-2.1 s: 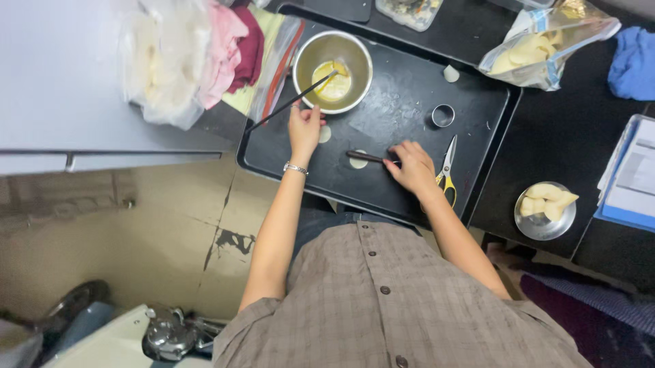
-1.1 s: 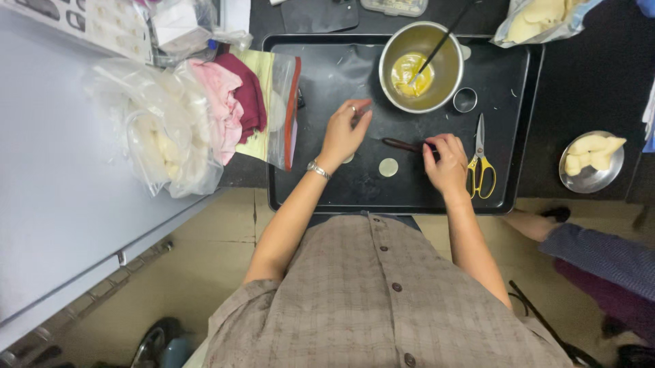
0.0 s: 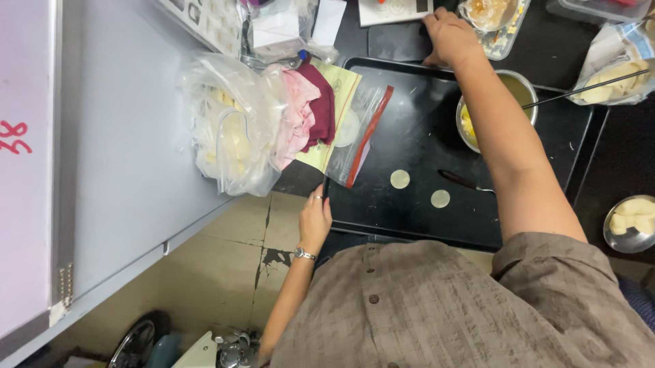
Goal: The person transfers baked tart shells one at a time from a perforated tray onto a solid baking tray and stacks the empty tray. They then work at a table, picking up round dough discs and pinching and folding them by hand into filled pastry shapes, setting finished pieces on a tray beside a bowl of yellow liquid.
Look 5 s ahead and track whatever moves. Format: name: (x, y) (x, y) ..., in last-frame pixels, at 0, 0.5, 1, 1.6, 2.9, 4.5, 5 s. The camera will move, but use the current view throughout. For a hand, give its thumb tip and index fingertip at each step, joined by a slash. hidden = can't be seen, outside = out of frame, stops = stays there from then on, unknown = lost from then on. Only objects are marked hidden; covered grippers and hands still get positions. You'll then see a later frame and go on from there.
dark smartphone: (403, 41) (402, 47) (409, 38) (373, 160) (346, 144) hidden hidden
clear zip bag with red seal: (359, 133) (359, 133) (359, 133) (359, 133) (359, 133) (359, 133) (274, 90)
left hand: (329, 195)/(322, 179) (326, 208)/(319, 191) (297, 206)/(304, 197) (364, 194)/(365, 141) (326, 185)/(327, 126) (303, 172)/(299, 156) (315, 139)/(309, 124)
right hand: (416, 65)/(414, 8) (410, 71)/(409, 21) (444, 44)/(442, 40) (405, 142)/(416, 116) (361, 154)/(350, 127) unknown

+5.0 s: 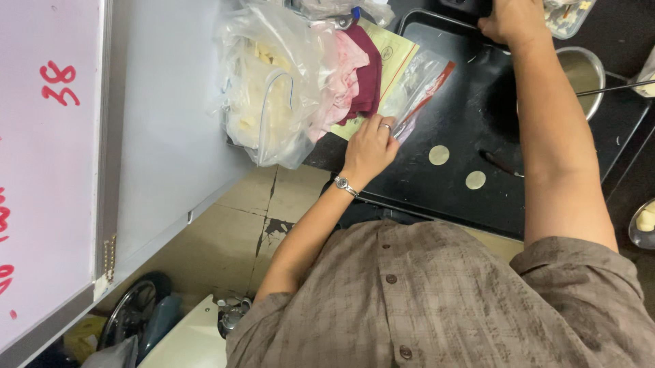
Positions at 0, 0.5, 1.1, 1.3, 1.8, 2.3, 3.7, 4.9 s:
steel mixing bowl: (571, 86) (571, 86) (540, 90) (535, 86) (515, 68) stops
dark-handled palette knife: (500, 164) (500, 164) (500, 164) (500, 164) (530, 169) (606, 196) (606, 196) (592, 169)
clear zip bag with red seal: (418, 94) (412, 94) (419, 91) (439, 99) (432, 107) stops
small thin pale disc: (439, 155) (439, 155) (439, 155) (439, 155) (414, 145) (413, 146) (441, 156) (431, 43)
small thin pale disc: (475, 180) (475, 180) (475, 180) (475, 180) (475, 180) (471, 176) (469, 163) hidden
left hand: (396, 134)/(393, 118) (374, 122)/(376, 96) (367, 112)/(369, 86) (388, 119)/(392, 98) (446, 153)/(447, 139) (444, 149)/(447, 141) (490, 159)/(487, 154) (428, 133)/(424, 133)

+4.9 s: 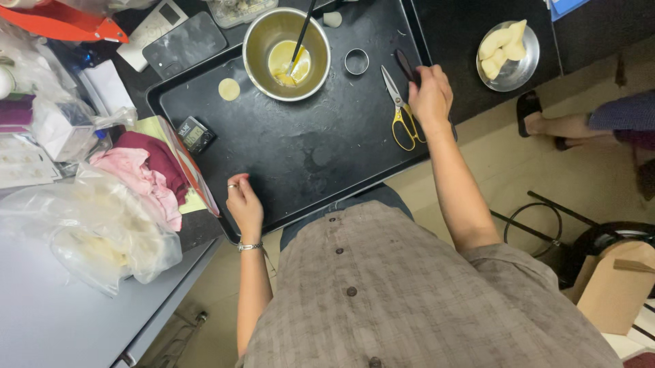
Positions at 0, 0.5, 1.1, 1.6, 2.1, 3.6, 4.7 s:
clear zip bag with red seal: (189, 166) (189, 166) (152, 163) (163, 180) (143, 183) (128, 178) (128, 178)
clear plastic bag of dough: (102, 230) (102, 230) (102, 230) (102, 230) (68, 244) (52, 228) (49, 236)
left hand: (240, 168)/(244, 167) (234, 182)/(228, 189) (178, 183)/(169, 176) (109, 241)/(75, 243) (7, 297)/outside (57, 253)/(64, 249) (58, 260)/(61, 255)
right hand: (407, 77)/(413, 65) (391, 93)/(400, 98) (251, 162)/(254, 163) (198, 202)/(176, 185) (157, 184)/(144, 171) (52, 247)/(54, 245) (71, 249)/(70, 246)

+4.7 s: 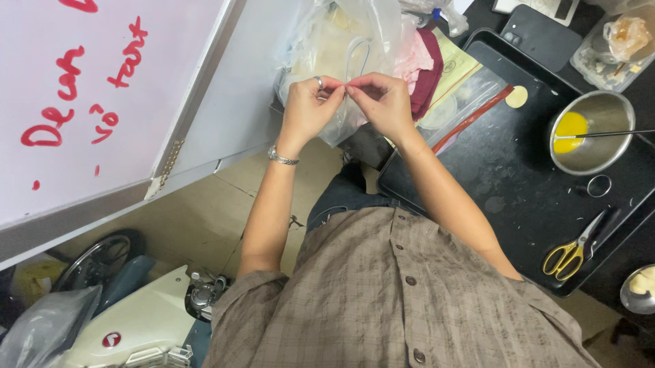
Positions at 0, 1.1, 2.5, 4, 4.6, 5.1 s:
clear plastic bag of dough: (340, 57) (341, 56) (346, 51) (348, 76) (348, 76) (359, 98)
thick round dough disc: hidden hidden hidden (430, 161) (589, 229) (601, 236)
left hand: (342, 88)/(343, 86) (342, 89)/(342, 88) (326, 87)/(315, 92) (421, 161)/(426, 148) (581, 244)/(578, 228) (319, 42)/(306, 15)
right hand: (350, 89)/(350, 86) (354, 89)/(356, 88) (344, 114)/(339, 101) (455, 164)/(457, 145) (592, 247)/(617, 243) (601, 242)/(614, 230)

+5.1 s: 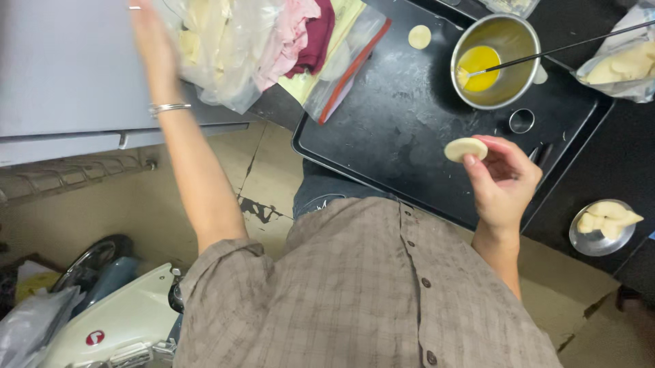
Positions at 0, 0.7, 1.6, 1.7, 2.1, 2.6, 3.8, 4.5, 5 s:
clear plastic bag of dough: (223, 46) (219, 33) (267, 31) stops
thick round dough disc: (466, 150) (436, 142) (459, 160) (458, 158) (457, 153) (448, 157) (445, 157) (447, 152) (452, 146)
left hand: outside (251, 19)/outside (446, 184)/(441, 170) (448, 182)/(443, 170) (446, 175)/(446, 166) (440, 179)/(438, 169) (437, 178)/(430, 171) (442, 178)/(436, 165) (446, 167)/(448, 159)
right hand: (467, 156)/(476, 142) (441, 146)/(446, 138) (462, 182)/(471, 172) (463, 181)/(471, 169) (460, 175)/(469, 164) (455, 182)/(460, 169) (449, 181)/(455, 169) (449, 171)/(457, 162) (451, 164)/(460, 160)

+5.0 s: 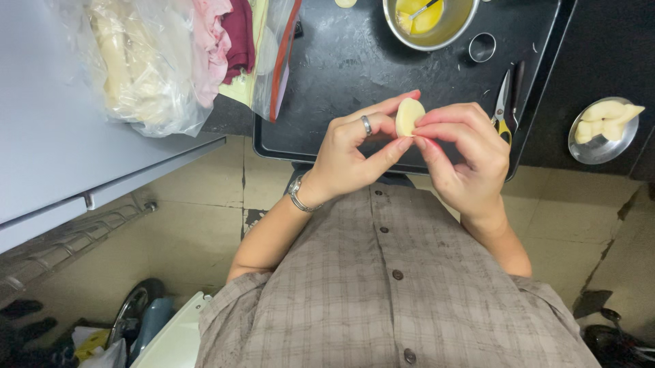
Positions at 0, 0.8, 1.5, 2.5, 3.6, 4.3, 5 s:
thick round dough disc: (409, 118) (402, 120) (382, 113) (397, 114) (409, 127) stops
thin translucent round liner: hidden hidden (433, 90) hidden (393, 103) stops
left hand: (409, 143)/(409, 133) (411, 140)/(402, 121) (377, 112)/(384, 105) (384, 130)/(395, 99) (400, 158)/(399, 148) stops
right hand: (415, 137)/(422, 131) (406, 135)/(410, 127) (447, 88)/(444, 85) (394, 135)/(405, 112) (415, 151)/(419, 140) stops

